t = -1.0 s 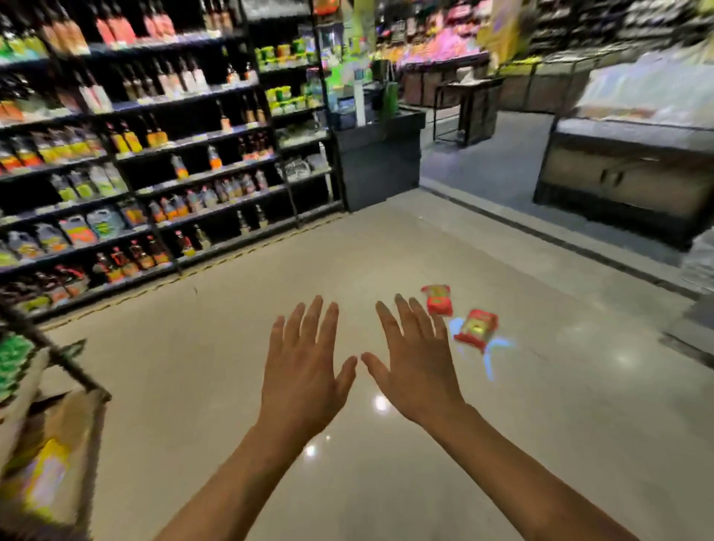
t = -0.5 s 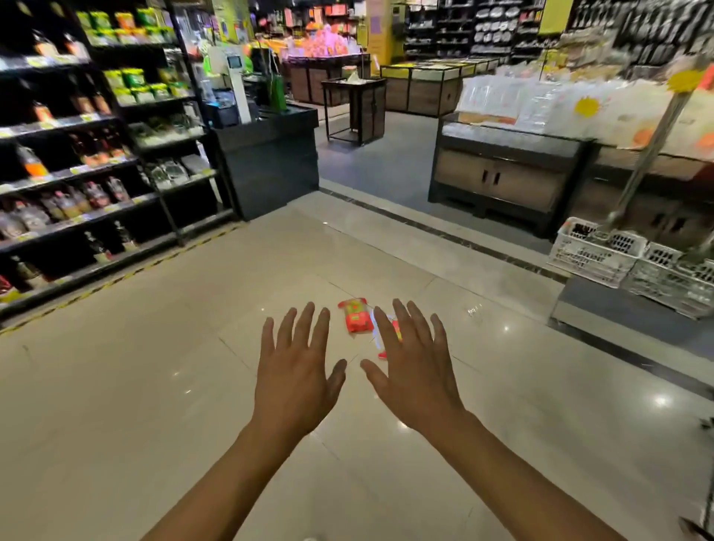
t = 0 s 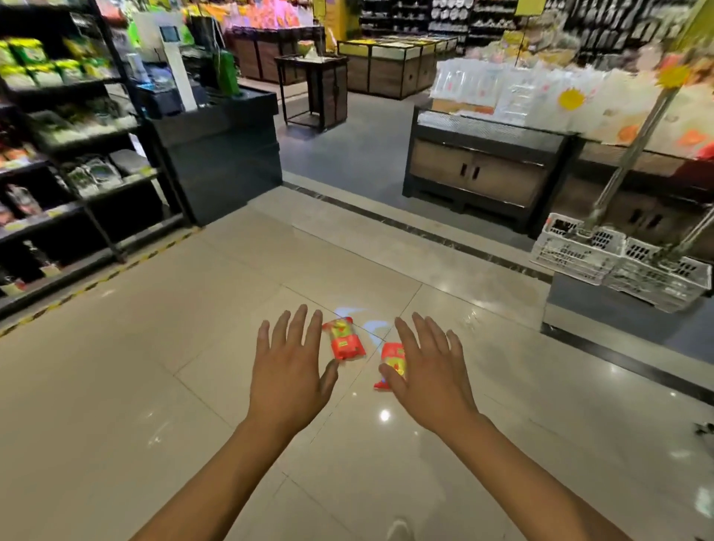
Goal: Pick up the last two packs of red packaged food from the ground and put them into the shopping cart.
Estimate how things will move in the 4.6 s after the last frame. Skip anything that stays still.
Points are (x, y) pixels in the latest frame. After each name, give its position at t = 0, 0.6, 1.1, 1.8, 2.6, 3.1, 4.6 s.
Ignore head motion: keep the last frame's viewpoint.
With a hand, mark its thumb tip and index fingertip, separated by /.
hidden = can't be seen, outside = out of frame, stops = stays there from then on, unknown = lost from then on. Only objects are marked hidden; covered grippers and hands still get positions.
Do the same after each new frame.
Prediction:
red and gold food pack: (345, 339) (345, 339) (345, 339) (344, 338) (317, 272) (243, 192) hidden
red and gold food pack: (393, 366) (393, 366) (393, 366) (396, 364) (365, 263) (301, 175) hidden
left hand: (334, 359)/(310, 323) (342, 260)/(332, 238) (347, 276)/(343, 263) (350, 336)/(339, 342) (320, 274)/(306, 269) (266, 194)/(224, 197) unknown
right hand: (383, 363)/(399, 332) (372, 262)/(384, 246) (381, 284)/(393, 275) (393, 357)/(405, 363) (362, 261)/(377, 256) (299, 173)/(308, 160) unknown

